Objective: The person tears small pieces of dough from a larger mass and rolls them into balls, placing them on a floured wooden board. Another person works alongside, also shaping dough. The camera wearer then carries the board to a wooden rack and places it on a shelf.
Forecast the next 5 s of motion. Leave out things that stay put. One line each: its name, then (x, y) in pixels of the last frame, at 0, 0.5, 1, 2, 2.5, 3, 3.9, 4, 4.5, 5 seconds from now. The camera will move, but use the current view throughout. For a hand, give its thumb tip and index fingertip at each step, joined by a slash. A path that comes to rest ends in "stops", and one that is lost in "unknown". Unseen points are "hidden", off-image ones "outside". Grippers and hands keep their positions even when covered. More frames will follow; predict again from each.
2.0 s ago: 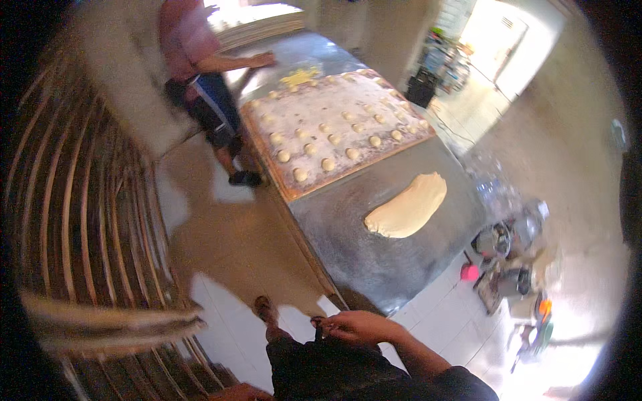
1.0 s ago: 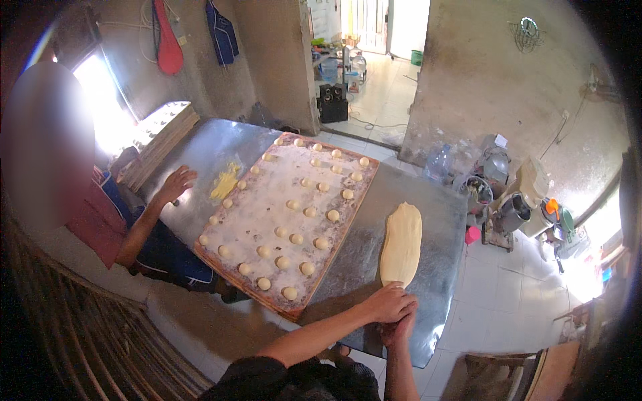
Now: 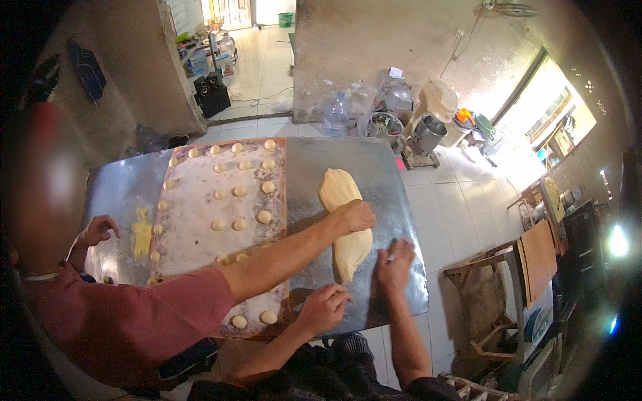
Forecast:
large dough mass: (347, 229) (347, 229) (347, 229) (347, 229) (330, 226) (333, 217) (338, 234) (339, 233) (336, 239) (336, 239)
small dough ball: hidden hidden hidden (392, 265) (354, 235) hidden hidden hidden hidden hidden
left hand: (343, 302)/(349, 299) (307, 323)/(312, 324) (331, 326)/(335, 326) (342, 298)/(332, 290) (349, 249)/(345, 247) (344, 252)/(342, 250) (371, 271)/(361, 279) (372, 273)/(364, 277) (341, 287)/(343, 283) (328, 301)/(331, 297)
right hand: (387, 254)/(400, 240) (371, 281)/(383, 261) (359, 261)/(368, 240) (393, 256)/(399, 243) (348, 233)/(348, 221) (281, 275)/(278, 259) (391, 299)/(393, 311) (386, 299)/(391, 293) (366, 267)/(371, 245) (377, 262)/(379, 241)

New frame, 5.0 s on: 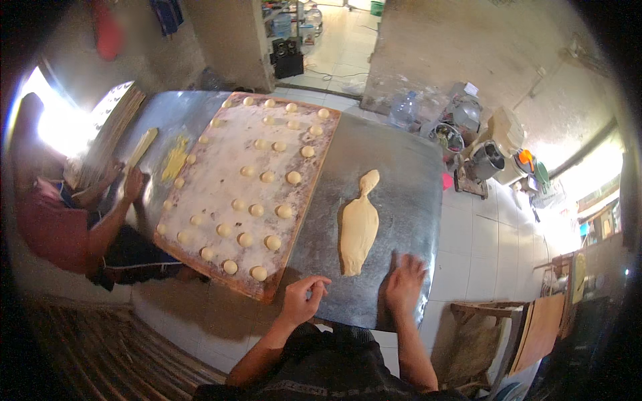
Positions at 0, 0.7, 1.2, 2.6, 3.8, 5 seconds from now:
large dough mass: (358, 228) (360, 223) (392, 208) (365, 228) (366, 222) (364, 238)
small dough ball: hidden (400, 272) (222, 141) hidden hidden hidden
left hand: (324, 281)/(329, 279) (361, 268)/(347, 252) (382, 261)/(380, 249) (380, 278)/(377, 275) (384, 252)/(375, 252) (201, 215)/(196, 210)
right hand: (389, 265)/(400, 245) (403, 269)/(411, 270) (193, 175)/(197, 149) (394, 272)/(406, 254) (394, 308)/(397, 310) (393, 264)/(407, 249)

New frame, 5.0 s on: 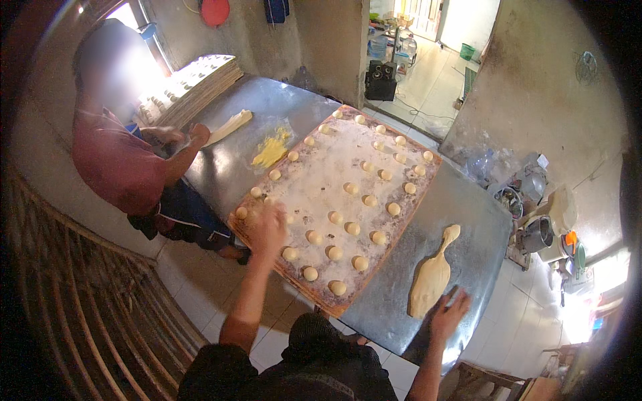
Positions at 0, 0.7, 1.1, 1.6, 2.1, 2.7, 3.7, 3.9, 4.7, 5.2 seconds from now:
small dough ball: hidden (285, 192) (306, 201) (300, 196) stops
small dough ball: (336, 218) (336, 218) (336, 218) (336, 218) (336, 218) (336, 218) (336, 218) (336, 218) (331, 208) (316, 235)
left hand: (288, 216)/(283, 209) (292, 201)/(286, 192) (310, 211)/(310, 193) (289, 216)/(283, 209) (290, 223)/(284, 210) (299, 212)/(294, 188) (298, 206)/(294, 185) (300, 225)/(298, 207) (333, 216)/(336, 208) (320, 244)/(320, 234)
right hand: (444, 308)/(459, 298) (448, 309)/(459, 297) (443, 306)/(455, 294) (448, 307)/(462, 294) (450, 294)/(467, 285) (453, 300)/(469, 286) (449, 308)/(460, 297) (455, 291)/(471, 281) (441, 305)/(457, 287) (444, 305)/(457, 287)

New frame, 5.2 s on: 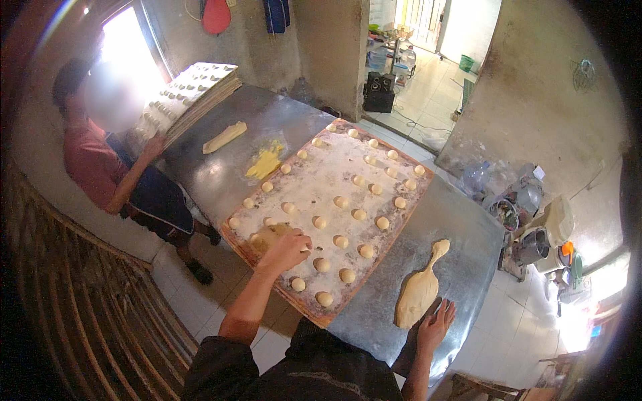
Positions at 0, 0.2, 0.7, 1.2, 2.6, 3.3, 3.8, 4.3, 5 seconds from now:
large dough mass: (418, 293) (418, 293) (418, 293) (418, 293) (418, 287) (438, 286) (419, 288) (419, 296) (417, 291)
small dough ball: hidden hidden hidden hidden hidden (340, 172) (310, 184) stops
left hand: (309, 255)/(309, 246) (302, 249)/(301, 244) (302, 250)/(304, 241) (302, 247)/(304, 230) (411, 330)/(408, 304) (405, 332)/(410, 328) (404, 336)/(408, 327) (422, 349)/(412, 347) (428, 328)/(412, 323)
right hand: (432, 318)/(446, 301) (434, 318)/(445, 301) (432, 317)/(444, 302) (433, 311)/(446, 295) (454, 300)/(465, 290) (323, 176)/(332, 165) (416, 317)/(405, 316) (417, 353)/(414, 361) (428, 334)/(422, 332)

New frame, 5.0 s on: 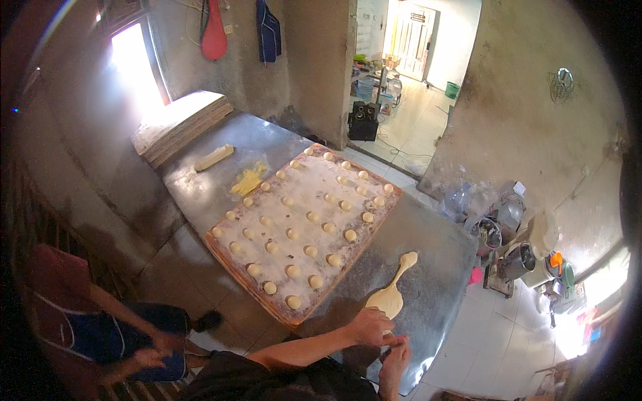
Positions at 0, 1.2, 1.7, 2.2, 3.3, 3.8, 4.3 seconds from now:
left hand: (399, 335)/(384, 331) (376, 336)/(376, 331) (361, 336)/(361, 332) (367, 337)/(367, 319) (374, 346)/(384, 332) (389, 353)/(384, 352) (384, 350)/(393, 342)
right hand: (403, 344)/(398, 343) (392, 329)/(404, 316) (409, 323)/(424, 308) (418, 333)/(427, 331) (387, 330)/(371, 334) (391, 363)/(386, 372) (384, 349)/(395, 338)

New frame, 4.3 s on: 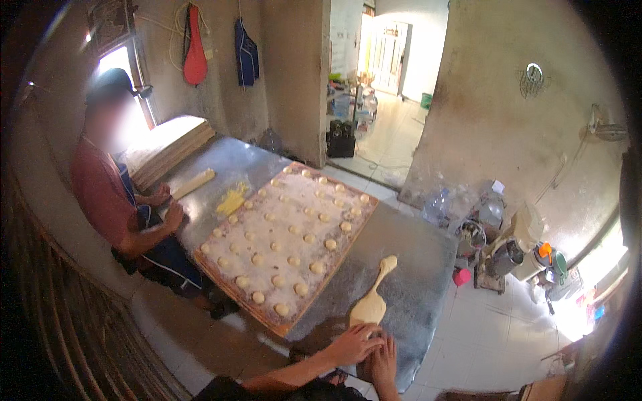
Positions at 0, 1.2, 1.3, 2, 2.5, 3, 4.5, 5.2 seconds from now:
floured wooden board: (286, 244) (286, 244) (286, 244) (286, 244) (286, 244) (286, 244) (287, 247) outside
left hand: (375, 349)/(383, 340) (376, 333)/(371, 329) (371, 333)/(365, 331) (344, 339)/(336, 339) (289, 304)/(284, 309) (210, 245)/(213, 252) (185, 268)/(210, 282) outside
right hand: (377, 351)/(386, 339) (391, 331)/(405, 316) (383, 341)/(396, 327) (402, 335)/(408, 323) (400, 328)/(407, 329) (307, 182)/(325, 172) (371, 294)/(358, 297) (337, 376)/(326, 375)

